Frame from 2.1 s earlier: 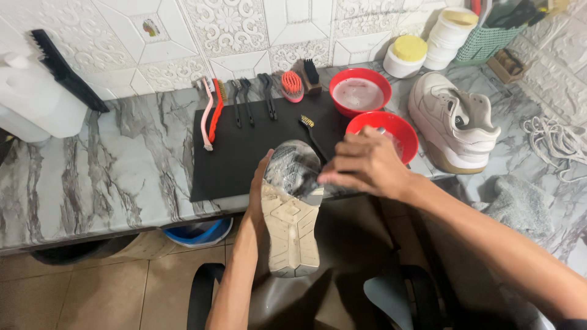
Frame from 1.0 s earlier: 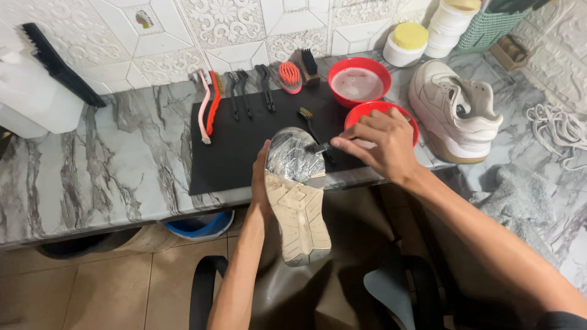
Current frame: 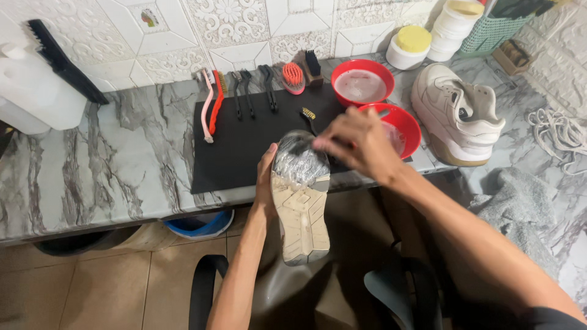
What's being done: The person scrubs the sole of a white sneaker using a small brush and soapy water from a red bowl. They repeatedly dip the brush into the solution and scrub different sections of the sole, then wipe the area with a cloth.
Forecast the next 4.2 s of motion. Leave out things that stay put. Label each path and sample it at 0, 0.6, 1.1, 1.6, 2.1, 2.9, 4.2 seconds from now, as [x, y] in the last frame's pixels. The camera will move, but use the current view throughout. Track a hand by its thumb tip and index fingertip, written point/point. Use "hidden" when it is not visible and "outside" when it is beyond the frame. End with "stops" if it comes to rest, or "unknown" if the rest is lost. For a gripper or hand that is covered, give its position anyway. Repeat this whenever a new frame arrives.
small black brush with dark bristles: [338, 135] [333, 132] [328, 134] [344, 142] [349, 151] [348, 160] [326, 161]
left hand: [275, 154]/[291, 148] [271, 152]/[279, 149] [265, 155]/[278, 163] [266, 156]/[279, 164] [270, 150]/[289, 156] [275, 149]/[295, 145] [279, 160]/[302, 170]
right hand: [313, 152]/[323, 150] [306, 139]/[317, 138] [301, 140]/[314, 140] [323, 148]/[334, 148] [333, 156]/[343, 158] [336, 167]/[341, 169] [304, 167]/[313, 174]

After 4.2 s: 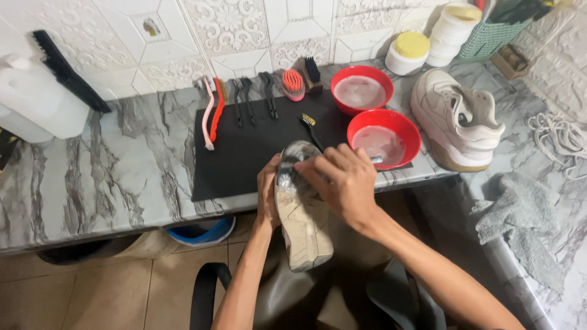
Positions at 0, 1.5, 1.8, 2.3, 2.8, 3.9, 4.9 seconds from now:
white sneaker with beige and black sole: [301, 209] [294, 200] [296, 201] [301, 202] stops
small black brush with dark bristles: [326, 165] [337, 182] [384, 90] [380, 83] [401, 81] [351, 167] [352, 175]
left hand: [278, 164]/[301, 173] [261, 151]/[282, 149] [263, 156]/[276, 150] [273, 165]/[275, 152] [275, 163]/[280, 152] [272, 157]/[277, 148] [275, 155]/[284, 149]
right hand: [303, 171]/[313, 178] [323, 190]/[332, 194] [388, 97]/[392, 89] [382, 92]/[376, 89] [407, 96]/[403, 85] [346, 181]/[344, 174] [346, 187]/[345, 181]

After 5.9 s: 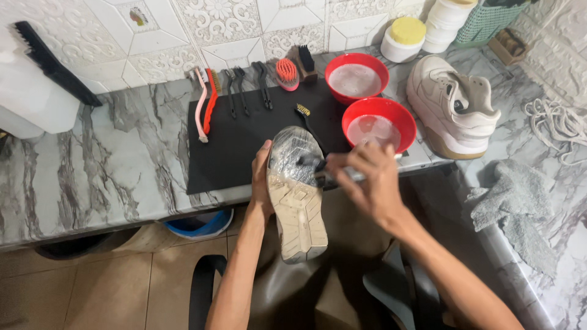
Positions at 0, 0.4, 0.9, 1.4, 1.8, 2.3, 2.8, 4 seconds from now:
white sneaker with beige and black sole: [297, 195] [283, 199] [267, 206] [283, 193] [294, 194] [299, 206] [299, 185] [298, 196]
small black brush with dark bristles: [344, 165] [326, 112] [300, 128] [298, 121] stops
grey cloth: [514, 204] [514, 204] [514, 204] [508, 183] [470, 187] [312, 165] [299, 204] [299, 157]
left hand: [269, 155]/[274, 144] [243, 158]/[251, 151] [224, 169]/[242, 163] [253, 146]/[262, 143] [257, 146]/[277, 146] [271, 148]/[286, 145] [270, 157]/[271, 144] [277, 158]/[296, 154]
right hand: [333, 179]/[334, 172] [341, 127]/[328, 116] [298, 145]/[304, 138] [468, 187]/[506, 168] [445, 194]/[453, 184] [280, 193]/[266, 179] [280, 243]/[266, 220] [312, 185]/[298, 157]

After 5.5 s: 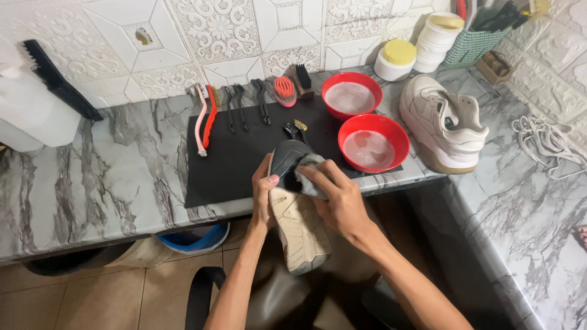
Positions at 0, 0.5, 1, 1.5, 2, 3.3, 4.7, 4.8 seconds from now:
grey cloth: [311, 176] [310, 173] [311, 181] [302, 182] [312, 176] [297, 205] [283, 160] [300, 166]
left hand: [277, 181]/[289, 171] [280, 181]/[290, 171] [277, 182]/[288, 172] [280, 180]/[295, 168] [277, 186]/[286, 177] [270, 174]/[283, 156] [271, 188]/[290, 175] [279, 191]/[294, 177]
right hand: [312, 194]/[300, 175] [316, 188]/[298, 170] [320, 203]/[301, 188] [303, 200]/[282, 194] [325, 197]/[304, 180] [314, 216]/[294, 204] [295, 184]/[276, 155] [311, 197]/[297, 166]

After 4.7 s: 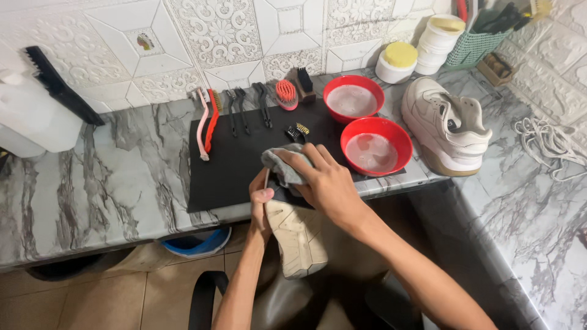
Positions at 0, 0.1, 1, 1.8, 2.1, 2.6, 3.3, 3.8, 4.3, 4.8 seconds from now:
white sneaker with beige and black sole: [293, 214] [294, 216] [290, 210] [288, 214] [286, 208] [293, 198] [303, 204] [309, 212] stops
small black brush with brass bristles: [305, 135] [305, 135] [305, 135] [310, 141] [304, 104] [367, 94] [383, 141] [369, 184] [362, 196] [379, 185]
grey cloth: [286, 165] [303, 171] [478, 204] [517, 202] stops
left hand: [274, 193]/[293, 179] [282, 196]/[296, 181] [257, 188]/[266, 161] [269, 198]/[266, 174] [254, 181]/[257, 197] [253, 170]/[262, 168] [288, 193]/[278, 152] [301, 213]/[289, 160] [298, 219]/[288, 164] [299, 219]/[294, 169]
right hand: [297, 188]/[279, 160] [314, 201]/[300, 170] [482, 212]/[488, 176] [311, 157]/[321, 155] [315, 120]/[322, 118] [381, 98]/[383, 96] [410, 150]/[407, 145] [356, 192]/[364, 192] [335, 204]/[347, 202] [351, 188]/[365, 192]

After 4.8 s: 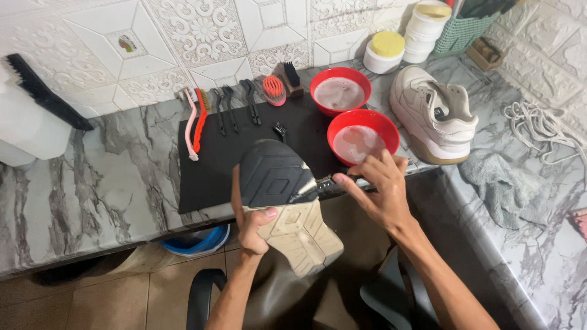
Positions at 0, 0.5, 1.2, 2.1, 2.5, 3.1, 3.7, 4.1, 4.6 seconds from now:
white sneaker with beige and black sole: [287, 208] [293, 208] [290, 206] [282, 203] [282, 199] [292, 192] [300, 201] stops
small black brush with brass bristles: [344, 179] [341, 180] [335, 182] [357, 159] [388, 129] [378, 121] [305, 188] [320, 154] [353, 88]
left hand: [282, 215]/[275, 166] [281, 204]/[281, 165] [283, 208]/[274, 161] [266, 200]/[254, 159] [249, 182]/[244, 158] [251, 162]/[254, 152] [275, 158]/[279, 142] [264, 158]/[265, 152] [263, 161]/[273, 153]
right hand: [336, 182]/[350, 185] [331, 184]/[347, 184] [320, 187]/[337, 186] [337, 166]/[354, 167] [398, 142]/[395, 130] [392, 129]/[384, 123] [290, 204]/[304, 198] [306, 167]/[316, 160] [360, 95]/[355, 90]

